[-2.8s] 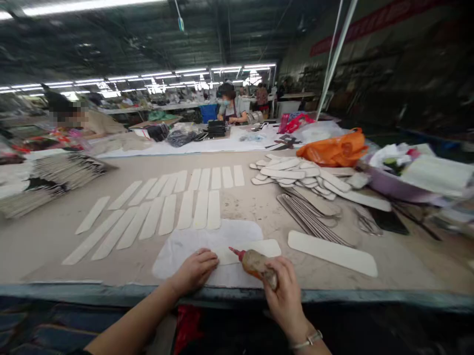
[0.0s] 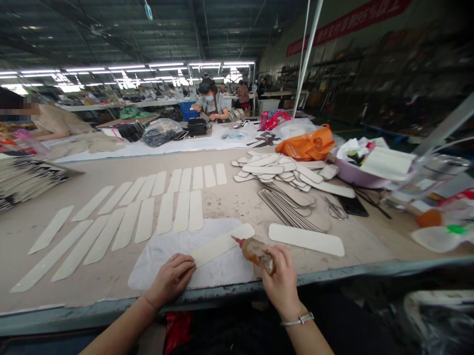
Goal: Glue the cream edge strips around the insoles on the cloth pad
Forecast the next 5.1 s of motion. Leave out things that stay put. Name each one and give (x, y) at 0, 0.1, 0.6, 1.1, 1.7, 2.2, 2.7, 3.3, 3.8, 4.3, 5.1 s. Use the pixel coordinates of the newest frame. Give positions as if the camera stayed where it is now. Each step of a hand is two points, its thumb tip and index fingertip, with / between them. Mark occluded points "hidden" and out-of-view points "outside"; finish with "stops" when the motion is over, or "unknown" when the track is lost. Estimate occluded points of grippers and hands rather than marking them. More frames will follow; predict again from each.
glue bottle with red nozzle: (254, 251) (239, 258) (265, 246) (270, 241) (274, 247) (279, 247) (301, 244) (331, 241) (309, 241) (264, 253) (217, 262)
cream strip: (221, 245) (221, 245) (221, 244) (221, 244) (220, 238) (209, 213) (205, 207) stops
cream strip: (306, 239) (306, 239) (306, 239) (306, 239) (306, 239) (306, 239) (306, 239) (306, 239) (270, 240) (232, 242) (222, 240)
left hand: (192, 269)/(197, 266) (192, 269)/(197, 267) (192, 269)/(197, 266) (192, 269)/(197, 264) (196, 263)/(198, 265) (211, 235)/(210, 236) (214, 224)/(211, 223) (269, 241)/(272, 238) unknown
right hand: (266, 263)/(264, 249) (254, 270)/(248, 255) (274, 256)/(273, 242) (274, 246)/(277, 235) (276, 252)/(281, 241) (283, 253)/(289, 241) unknown

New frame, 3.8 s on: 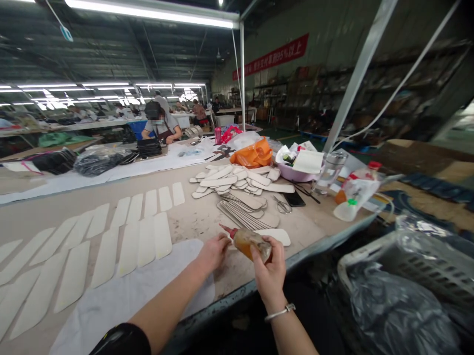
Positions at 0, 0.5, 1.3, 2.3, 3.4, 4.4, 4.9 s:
glue bottle with red nozzle: (250, 245) (212, 271) (165, 298) (196, 271) (213, 270) (224, 254) (226, 253)
cream strip: (219, 255) (179, 270) (168, 272) (169, 273) (174, 271) stops
right hand: (256, 248)/(264, 238) (221, 273)/(223, 261) (183, 301)/(172, 291) (206, 276)/(206, 263) (219, 275)/(219, 262) (229, 260)/(229, 248) (231, 258)/(232, 246)

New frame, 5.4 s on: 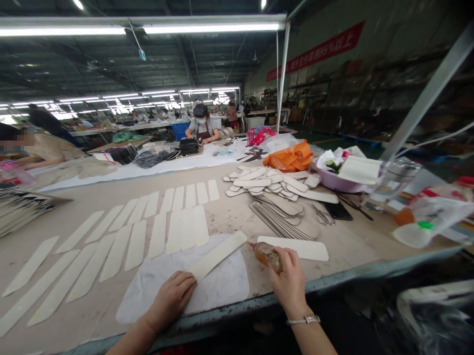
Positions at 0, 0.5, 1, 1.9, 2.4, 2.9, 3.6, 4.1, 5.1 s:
glue bottle with red nozzle: (267, 256) (274, 254) (278, 253) (306, 245) (297, 249) (297, 249) (228, 279) (209, 286) (245, 267)
cream strip: (218, 256) (220, 231) (226, 226) (217, 218) stops
cream strip: (293, 248) (293, 248) (293, 248) (293, 248) (293, 248) (289, 246) (217, 265) stops
left hand: (193, 285)/(198, 283) (224, 255)/(224, 260) (236, 248)/(238, 249) (236, 232)/(240, 230) (262, 247)/(261, 254) (254, 242)/(256, 244) (182, 291)/(190, 288) (180, 298)/(191, 290) (181, 299)/(192, 290)
right hand: (271, 261)/(272, 250) (279, 258)/(284, 248) (284, 258)/(289, 248) (313, 252)/(325, 245) (304, 253)/(313, 245) (303, 255)/(313, 246) (238, 284)/(238, 271) (226, 295)/(214, 284) (254, 275)/(253, 262)

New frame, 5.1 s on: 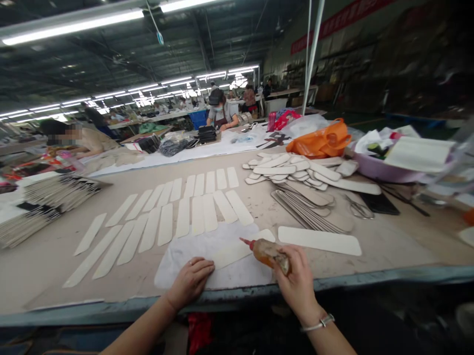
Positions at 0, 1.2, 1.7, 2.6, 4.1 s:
glue bottle with red nozzle: (269, 254) (286, 255) (255, 264) (289, 259) (356, 247)
cream strip: (241, 248) (245, 248) (244, 248) (250, 252) (262, 174)
left hand: (206, 276)/(216, 269) (206, 275)/(216, 270) (207, 276)/(216, 270) (211, 277)/(217, 270) (242, 162)/(235, 163)
right hand: (278, 263)/(278, 250) (299, 267)/(294, 250) (272, 278)/(260, 260) (296, 267)/(293, 251) (372, 252)/(385, 246)

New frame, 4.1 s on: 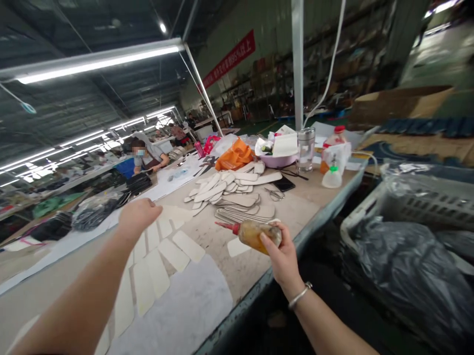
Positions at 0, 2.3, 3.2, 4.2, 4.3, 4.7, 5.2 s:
glue bottle with red nozzle: (257, 236) (242, 248) (249, 242) (206, 293) (198, 305) (183, 322) (220, 271)
cream strip: (174, 213) (194, 233) stops
cream strip: (254, 237) (254, 237) (261, 237) (193, 290) stops
left hand: (158, 208)/(153, 211) (238, 258)/(242, 254) (238, 254)/(238, 257) (167, 347)/(175, 341) (168, 347)/(175, 342) (168, 348)/(174, 342) (169, 348)/(175, 338)
right hand: (265, 234)/(272, 224) (250, 248)/(254, 234) (256, 242)/(261, 231) (215, 292)/(214, 279) (210, 303)/(203, 292) (205, 320)/(186, 318) (233, 276)/(221, 266)

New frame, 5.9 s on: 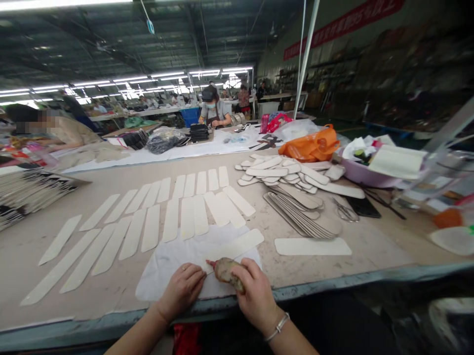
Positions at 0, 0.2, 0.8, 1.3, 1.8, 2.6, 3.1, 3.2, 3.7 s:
glue bottle with red nozzle: (227, 272) (249, 258) (241, 264) (233, 281) (277, 256) (276, 252) (270, 260) (283, 253) (288, 246)
right hand: (246, 282)/(231, 268) (264, 271)/(254, 255) (255, 273)/(249, 259) (248, 290)/(237, 276) (289, 268)/(284, 251) (286, 264)/(281, 248) (282, 271)/(273, 256) (293, 263)/(289, 248) (296, 255)/(294, 240)

